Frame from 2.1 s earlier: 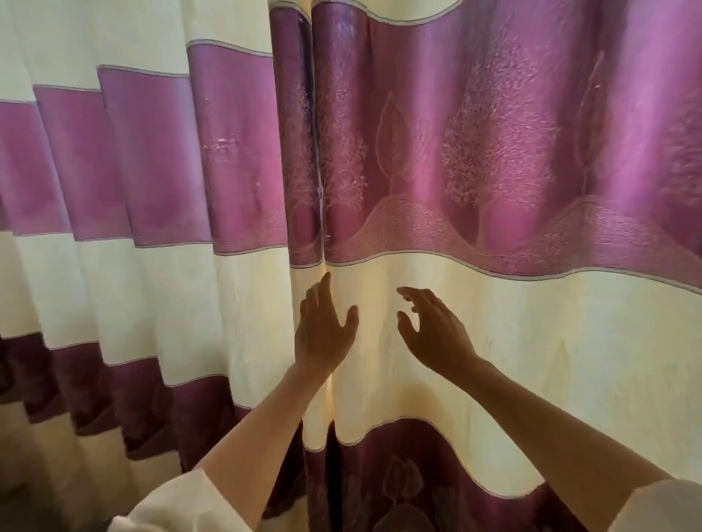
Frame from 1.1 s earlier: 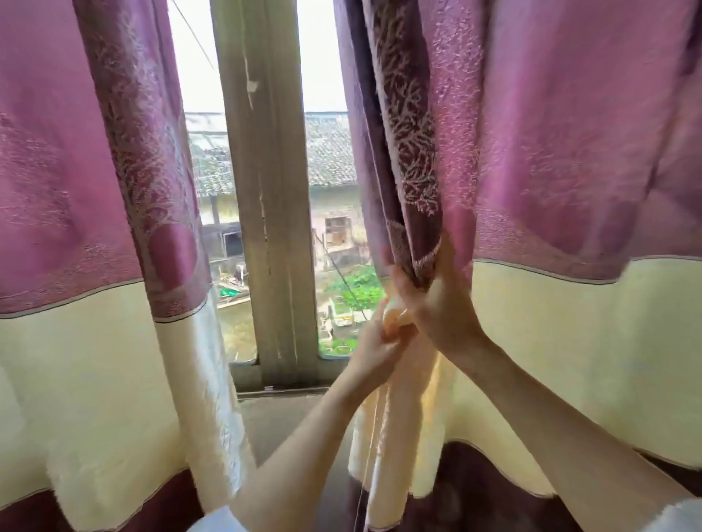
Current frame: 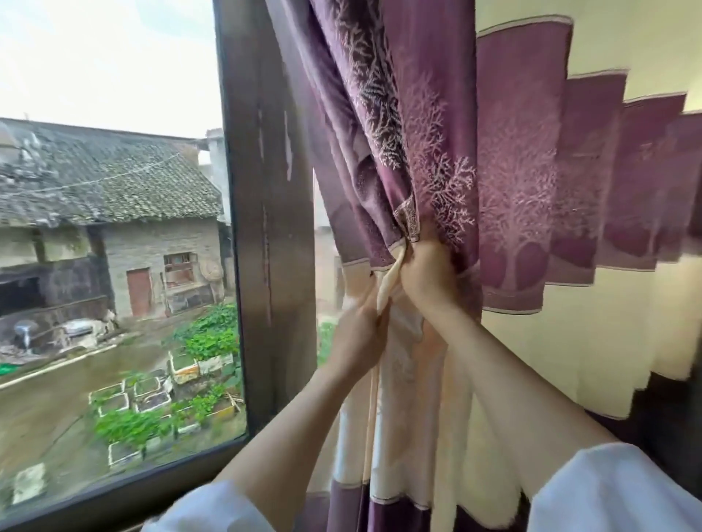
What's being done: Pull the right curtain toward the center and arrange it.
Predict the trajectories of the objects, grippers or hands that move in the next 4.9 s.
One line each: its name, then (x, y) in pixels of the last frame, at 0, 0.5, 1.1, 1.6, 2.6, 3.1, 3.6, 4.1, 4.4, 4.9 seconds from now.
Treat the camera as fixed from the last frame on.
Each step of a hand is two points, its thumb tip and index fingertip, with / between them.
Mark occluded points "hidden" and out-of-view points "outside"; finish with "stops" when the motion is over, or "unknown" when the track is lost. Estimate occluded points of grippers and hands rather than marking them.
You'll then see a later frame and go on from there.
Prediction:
purple and cream curtain: (472, 263) (571, 249) outside outside (681, 224) (685, 212) outside outside outside outside
left hand: (386, 297)/(386, 274) (521, 272)/(532, 245) (631, 266)/(635, 260) (684, 206)/(629, 180) (669, 204)/(675, 199) (677, 185)/(679, 189) (701, 187)/(700, 194) outside outside outside
right hand: (402, 237)/(411, 214) (547, 227)/(555, 213) (660, 231)/(663, 217) (674, 230)/(690, 211) outside outside outside outside outside outside

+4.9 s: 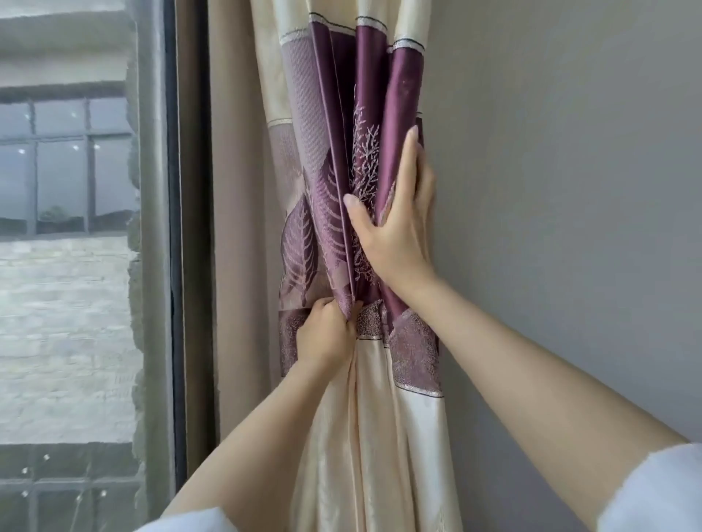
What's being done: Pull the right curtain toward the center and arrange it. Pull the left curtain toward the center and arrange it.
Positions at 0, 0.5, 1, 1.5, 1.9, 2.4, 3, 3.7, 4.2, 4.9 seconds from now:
purple and cream curtain: (360, 285) (330, 256) (316, 265) (308, 255) (330, 286) hidden hidden hidden hidden hidden
left hand: (355, 301)/(344, 305) (353, 256)/(283, 196) (285, 227)/(291, 192) (285, 236)/(294, 198) (295, 291)/(287, 205) unknown
right hand: (348, 196)/(413, 138) (383, 186)/(396, 153) (359, 199)/(345, 149) (343, 223)/(335, 175) (371, 276)/(382, 212) unknown

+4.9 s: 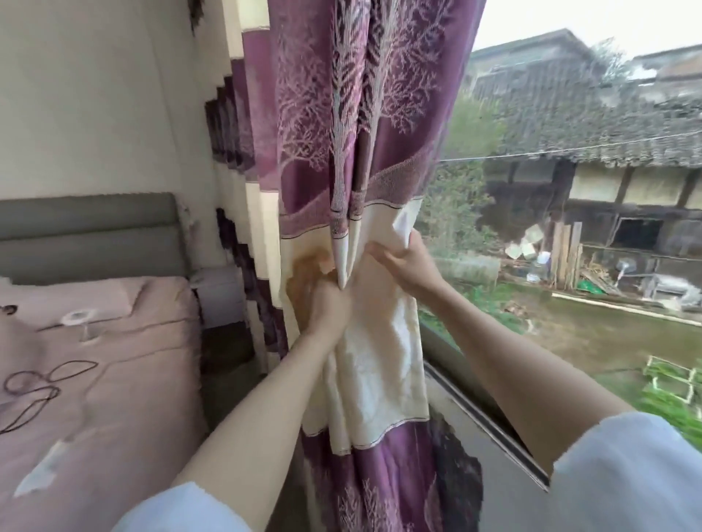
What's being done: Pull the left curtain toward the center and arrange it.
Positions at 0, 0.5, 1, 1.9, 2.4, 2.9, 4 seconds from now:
purple and cream curtain: (340, 252) (254, 195) (259, 173) (261, 170) (258, 170) (248, 167) (230, 158)
left hand: (350, 271)/(335, 270) (238, 191)/(233, 190) (247, 180)/(245, 181) (245, 175)/(242, 176) (234, 176)/(234, 174) (242, 177)/(241, 173) (223, 164)/(224, 156)
right hand: (365, 244)/(384, 235) (254, 179)/(264, 184) (265, 168)/(266, 168) (261, 169)/(263, 155) (276, 161)/(295, 165) (262, 158)/(267, 159) (236, 145)/(235, 150)

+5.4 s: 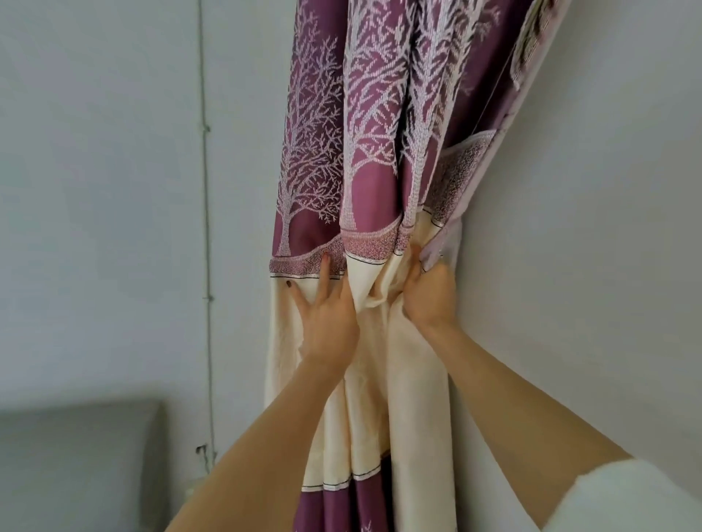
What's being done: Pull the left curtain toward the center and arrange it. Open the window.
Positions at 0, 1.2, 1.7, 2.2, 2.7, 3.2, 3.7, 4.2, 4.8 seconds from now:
purple and cream curtain: (367, 258) (323, 240) (360, 204) (383, 157) (364, 169) (355, 179) (361, 202) (382, 225) (525, 280)
left hand: (329, 319)/(350, 263) (393, 266)/(316, 170) (328, 230)/(327, 226) (346, 222)/(357, 225) (350, 208)/(357, 204) (349, 207)/(352, 206) (353, 253)/(356, 221) (378, 292)/(360, 247) (569, 456)/(489, 312)
right hand: (414, 255)/(408, 264) (336, 296)/(329, 297) (387, 239)/(386, 217) (404, 70)/(410, 20) (381, 121)/(376, 109) (363, 138)/(361, 118) (385, 181)/(381, 179) (408, 183)/(414, 190) outside

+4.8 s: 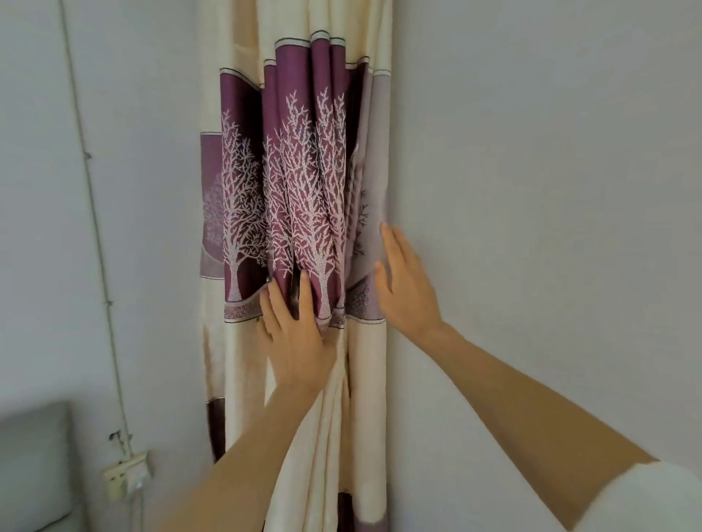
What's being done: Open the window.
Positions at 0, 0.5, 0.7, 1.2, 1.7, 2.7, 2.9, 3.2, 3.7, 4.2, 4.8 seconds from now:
purple and cream curtain: (296, 258) (424, 393) (424, 393) hidden hidden hidden hidden hidden hidden hidden hidden
left hand: (335, 322)/(300, 272) outside outside unknown
right hand: (377, 260)/(384, 221) outside unknown

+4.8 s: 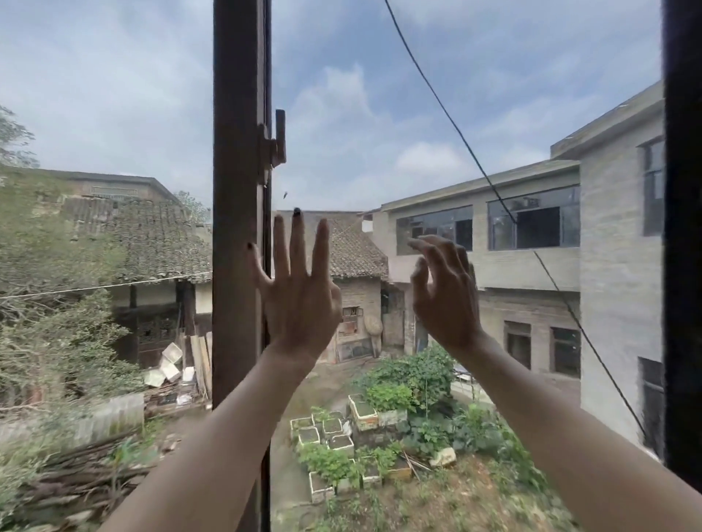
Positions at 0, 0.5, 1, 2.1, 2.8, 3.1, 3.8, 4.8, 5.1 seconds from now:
sliding glass window sash: (472, 263) (472, 263) (524, 326) (320, 336) (96, 341) (61, 344) (184, 371) hidden hidden
left hand: (324, 278)/(319, 219) (583, 406)/(588, 341) (574, 412)/(570, 349) (327, 417)/(315, 353) (248, 446)/(227, 375) (242, 452)/(230, 378) (425, 458)/(401, 405) outside outside
right hand: (418, 260)/(411, 243) outside (701, 393)/outside (489, 414)/(492, 374) (317, 424)/(305, 383) (286, 418)/(269, 381) (480, 466)/(454, 426) outside outside

